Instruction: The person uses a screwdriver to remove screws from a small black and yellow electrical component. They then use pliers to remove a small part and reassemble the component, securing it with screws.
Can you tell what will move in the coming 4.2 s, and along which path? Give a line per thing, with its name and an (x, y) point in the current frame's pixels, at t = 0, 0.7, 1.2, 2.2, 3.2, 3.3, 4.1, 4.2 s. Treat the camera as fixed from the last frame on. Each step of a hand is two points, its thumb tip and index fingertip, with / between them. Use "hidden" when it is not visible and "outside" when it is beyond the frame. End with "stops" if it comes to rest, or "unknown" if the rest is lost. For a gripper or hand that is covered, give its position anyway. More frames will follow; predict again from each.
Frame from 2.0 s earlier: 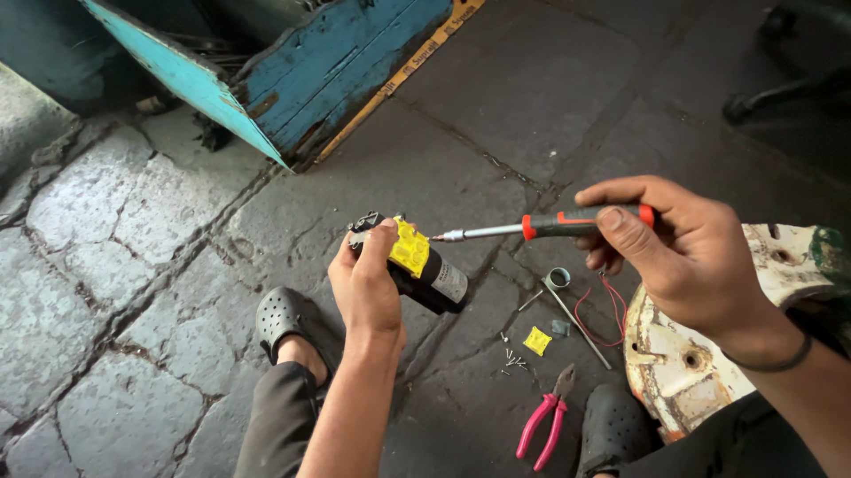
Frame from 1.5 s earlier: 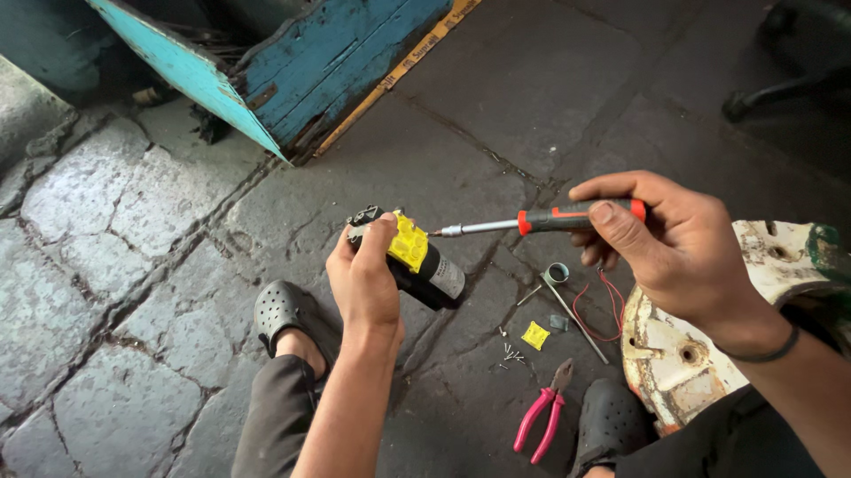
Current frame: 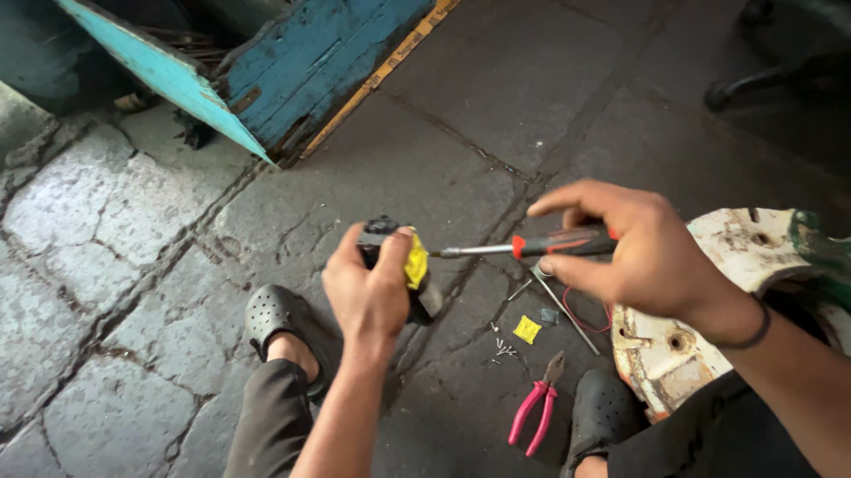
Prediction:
black and yellow electrical component: (406, 268) (396, 265) (392, 253) stops
red and black screwdriver: (524, 247) (518, 240) (516, 245) (516, 238) (518, 225) (519, 231) (519, 233) (522, 240)
left hand: (398, 231)/(396, 240) (381, 226)/(379, 236) (385, 220)/(374, 220) (381, 217)/(368, 211) (371, 217)/(372, 220) (370, 216)/(371, 218) (374, 217)/(372, 219) (378, 218)/(374, 217)
right hand: (558, 265)/(544, 214) (548, 260)/(538, 238) (557, 206)/(528, 240) (553, 227)/(539, 240) (553, 248)/(546, 233) (563, 229)/(549, 207) (568, 224)/(549, 213) (565, 219)/(543, 227)

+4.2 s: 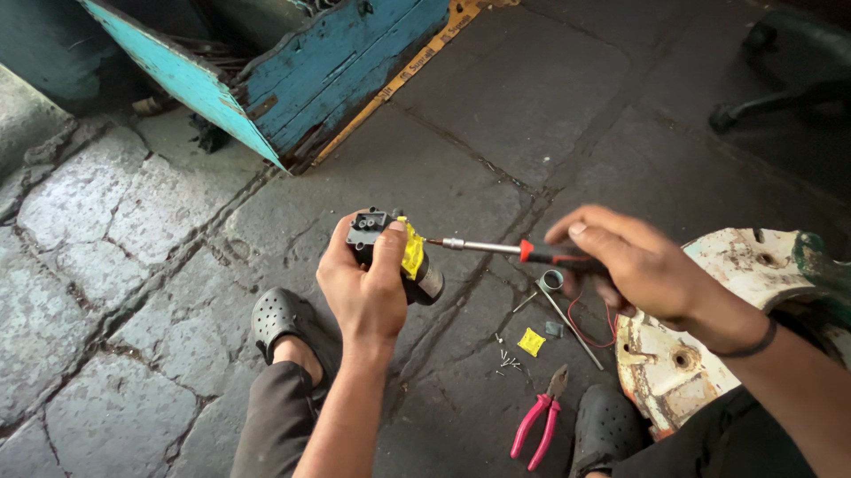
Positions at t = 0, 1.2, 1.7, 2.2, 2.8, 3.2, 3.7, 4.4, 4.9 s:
red and black screwdriver: (529, 251) (524, 257) (525, 236) (528, 223) (532, 229) (537, 227) (536, 227) (539, 234) (542, 232)
right hand: (572, 232)/(551, 239) (579, 248)/(549, 256) (605, 198)/(563, 238) (580, 234)/(571, 216) (583, 242)/(584, 197) (587, 235)/(591, 189) (594, 235)/(593, 196) (596, 213)/(586, 197) (595, 218)/(587, 197)

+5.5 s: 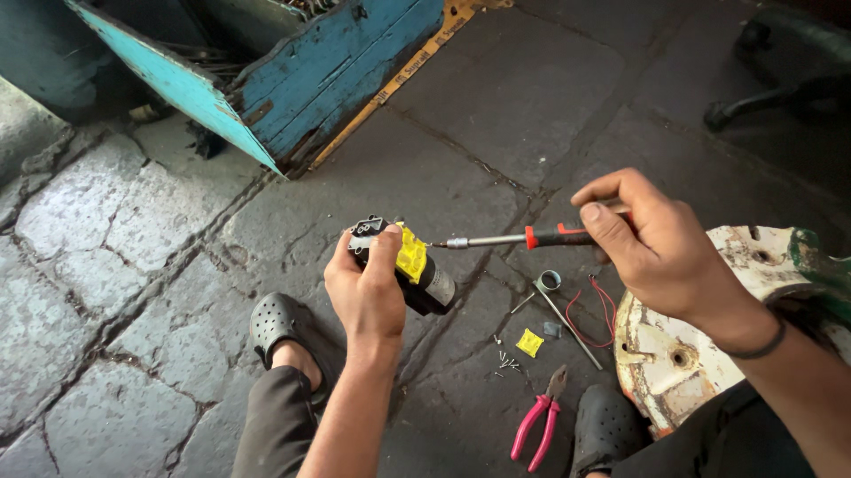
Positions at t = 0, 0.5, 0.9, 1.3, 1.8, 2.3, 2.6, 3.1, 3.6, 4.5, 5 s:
black and yellow electrical component: (406, 266) (405, 267) (410, 268) (456, 281) (478, 291) (460, 290) (446, 288) (441, 274) (432, 265) stops
red and black screwdriver: (535, 238) (535, 238) (557, 222) (537, 275) (536, 274) (533, 285) (522, 352) (534, 328) (592, 203) (549, 270) (546, 275)
thin metal screw: hidden hidden hidden (485, 267) (504, 282) (506, 284) hidden hidden hidden hidden hidden
left hand: (389, 228)/(392, 236) (387, 229)/(390, 237) (389, 229)/(397, 235) (445, 244)/(449, 248) (477, 255)/(476, 266) (451, 247)/(453, 255) (431, 246)/(437, 252) (426, 234)/(433, 242) (413, 223)/(418, 228) (419, 222)/(424, 231) (426, 226)/(432, 236)
right hand: (590, 220)/(586, 202) (583, 216)/(576, 206) (611, 214)/(609, 175) (506, 281)/(513, 282) (512, 289)/(521, 283) (519, 296)/(525, 282) (523, 356)/(521, 353) (527, 342)/(530, 334) (596, 201)/(611, 191) (570, 292)/(558, 265) (568, 295)/(556, 268)

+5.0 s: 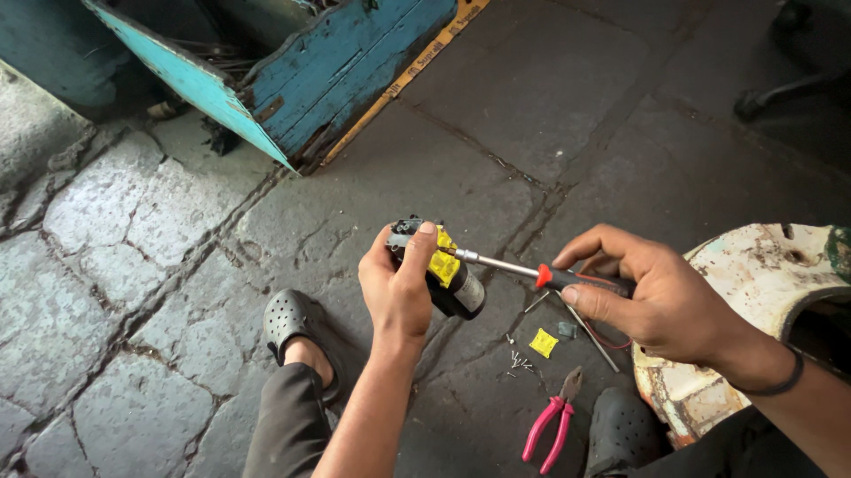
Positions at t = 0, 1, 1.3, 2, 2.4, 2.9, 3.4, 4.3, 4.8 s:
black and yellow electrical component: (437, 267) (432, 260) (444, 255) (436, 256) (441, 266) (437, 265) (429, 261) (418, 253) (421, 258)
red and black screwdriver: (548, 278) (555, 293) (564, 291) (560, 264) (559, 268) (555, 254) (549, 248) (540, 255) (543, 245)
left hand: (425, 228)/(432, 236) (427, 228)/(423, 226) (442, 230)/(438, 229) (437, 222)/(429, 235) (436, 223)/(430, 232) (426, 218)/(421, 228) (413, 219)/(414, 231) (407, 215)/(403, 219) (407, 215)/(404, 220)
right hand: (569, 298)/(558, 270) (584, 280)/(534, 313) (588, 279)/(558, 300) (622, 260)/(575, 251) (592, 296)/(572, 274) (621, 227)/(593, 232) (591, 274)/(585, 259) (586, 260)/(561, 255) (620, 242)/(589, 226)

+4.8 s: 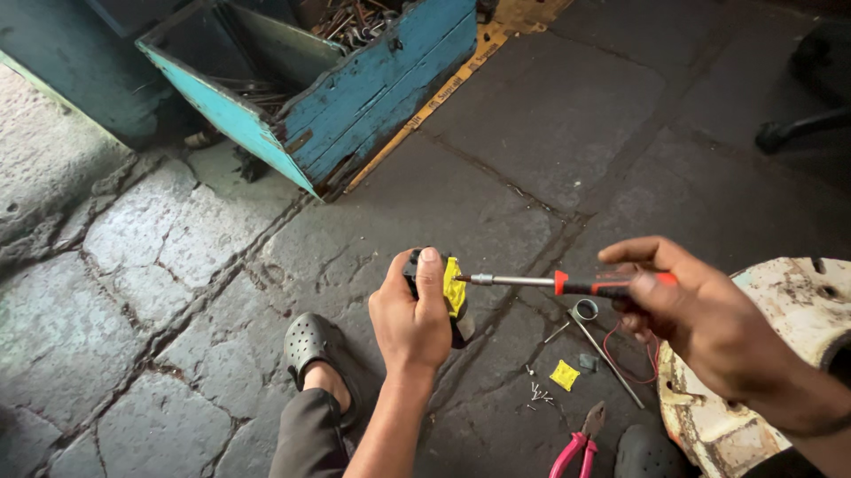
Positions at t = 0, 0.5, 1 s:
right hand: (644, 283)/(612, 265) (622, 312)/(613, 293) (650, 265)/(611, 286)

